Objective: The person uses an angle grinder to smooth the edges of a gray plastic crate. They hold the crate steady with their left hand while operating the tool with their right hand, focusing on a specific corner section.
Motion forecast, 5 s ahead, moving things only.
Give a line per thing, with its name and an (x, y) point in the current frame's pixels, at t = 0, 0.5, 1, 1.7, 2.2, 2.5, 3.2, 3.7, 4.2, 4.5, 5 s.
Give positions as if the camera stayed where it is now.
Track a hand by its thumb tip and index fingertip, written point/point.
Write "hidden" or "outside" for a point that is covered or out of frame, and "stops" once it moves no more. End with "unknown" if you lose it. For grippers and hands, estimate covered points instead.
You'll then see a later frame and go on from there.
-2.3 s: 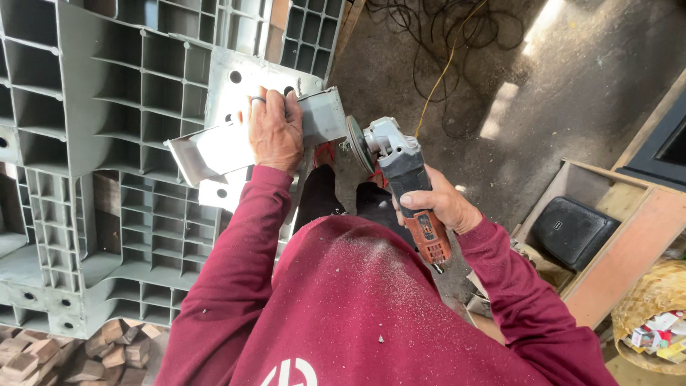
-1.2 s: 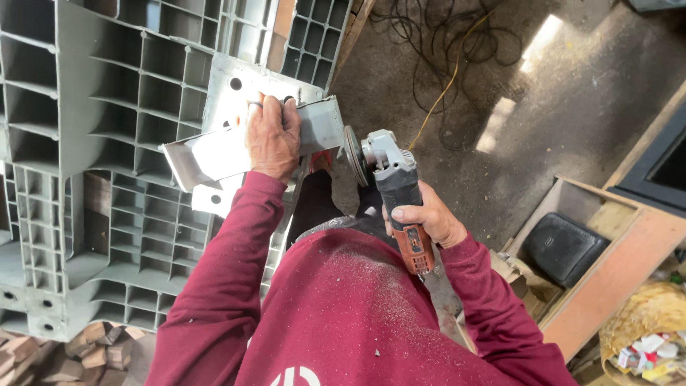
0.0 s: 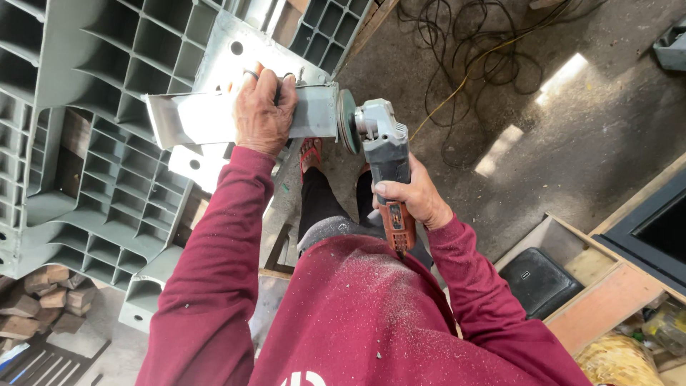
orange and black angle grinder: (388, 172) (387, 177) (386, 165) (384, 157) (388, 169) (384, 170) (385, 180) (383, 204) (379, 204) (379, 193) (381, 202)
right hand: (380, 188)/(377, 161) (377, 190)/(377, 161) (377, 182)/(376, 157) (376, 174)/(377, 148) (377, 179)/(377, 155) (376, 178)/(373, 155) (378, 188)/(374, 167) (375, 220)/(372, 193) (374, 215)/(369, 189) (374, 205)/(370, 185) (371, 218)/(367, 191)

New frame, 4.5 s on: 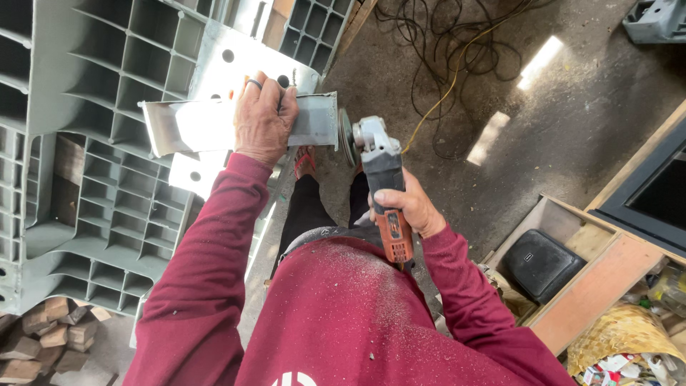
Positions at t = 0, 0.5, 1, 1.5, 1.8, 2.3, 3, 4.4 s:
orange and black angle grinder: (385, 184) (388, 193) (387, 195) (385, 199) (385, 194) (386, 179) (384, 175) (385, 204)
right hand: (382, 195)/(375, 178) (381, 208)/(373, 184) (381, 214)/(374, 182) (377, 218)/(376, 186) (376, 212)/(373, 180) (378, 198)/(375, 169) (380, 192)/(369, 167) (378, 219)/(374, 192)

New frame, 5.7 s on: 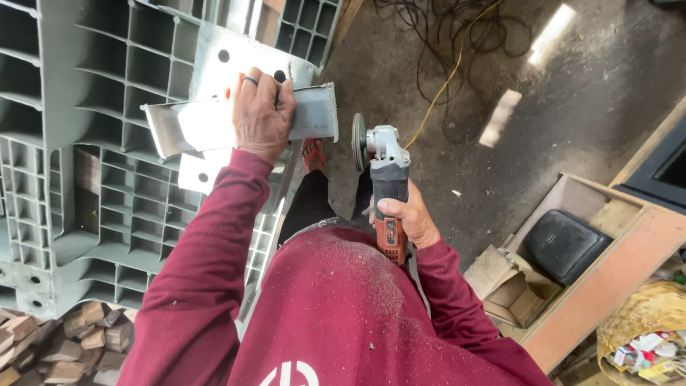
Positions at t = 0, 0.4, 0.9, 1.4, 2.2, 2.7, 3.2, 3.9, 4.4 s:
orange and black angle grinder: (389, 190) (380, 200) (383, 190) (384, 183) (384, 174) (384, 175) (382, 178) (382, 174) (384, 168)
right hand: (382, 204)/(378, 186) (373, 215)/(366, 192) (378, 203)/(372, 179) (380, 197)/(374, 174) (376, 185)/(374, 159) (374, 193)/(373, 163) (375, 193)/(373, 170) (374, 186)/(372, 161) (375, 179)/(370, 158)

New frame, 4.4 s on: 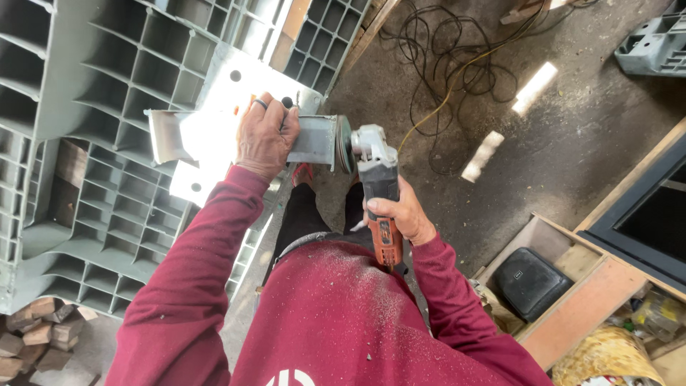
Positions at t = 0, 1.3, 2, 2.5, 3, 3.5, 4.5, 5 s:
orange and black angle grinder: (381, 190) (378, 200) (375, 201) (379, 217) (372, 214) (377, 214) (376, 203) (379, 207)
right hand: (371, 200)/(368, 178) (373, 214)/(368, 189) (366, 207)/(362, 182) (372, 227)/(370, 205) (363, 225)/(362, 203) (368, 231)/(364, 207) (370, 211)/(370, 190) (370, 220)/(367, 193)

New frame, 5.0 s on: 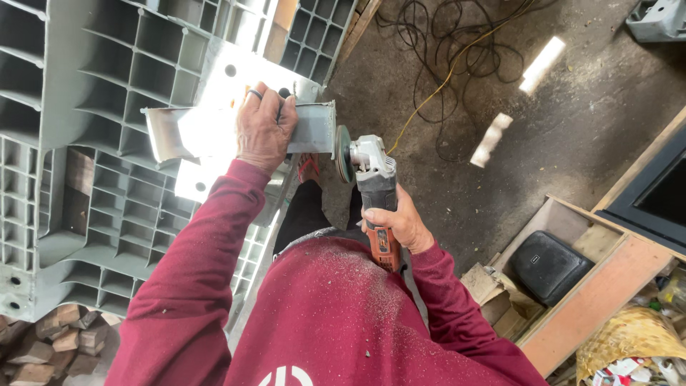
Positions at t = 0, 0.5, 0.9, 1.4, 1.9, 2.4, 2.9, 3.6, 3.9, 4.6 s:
orange and black angle grinder: (378, 197) (384, 186) (380, 189) (383, 198) (420, 187) (380, 185) (365, 183) (361, 180) (358, 180) (351, 182)
cut gray plastic crate piece: (240, 131) (237, 128) (240, 131) (238, 129) (230, 135) (229, 127) (235, 122) stops
left hand: (290, 98)/(278, 108) (291, 99)/(278, 109) (292, 99)/(279, 109) (287, 99)/(277, 106) (249, 165)/(231, 154) (276, 87)/(264, 95) (279, 81)/(270, 88) stops
right hand: (369, 210)/(366, 184) (377, 202)/(372, 181) (376, 197)/(367, 179) (379, 210)/(371, 191) (417, 203)/(408, 191) (384, 193)/(365, 178) (366, 187)/(350, 176) (359, 183)/(350, 174) (353, 184)/(346, 175) (346, 187)/(341, 178)

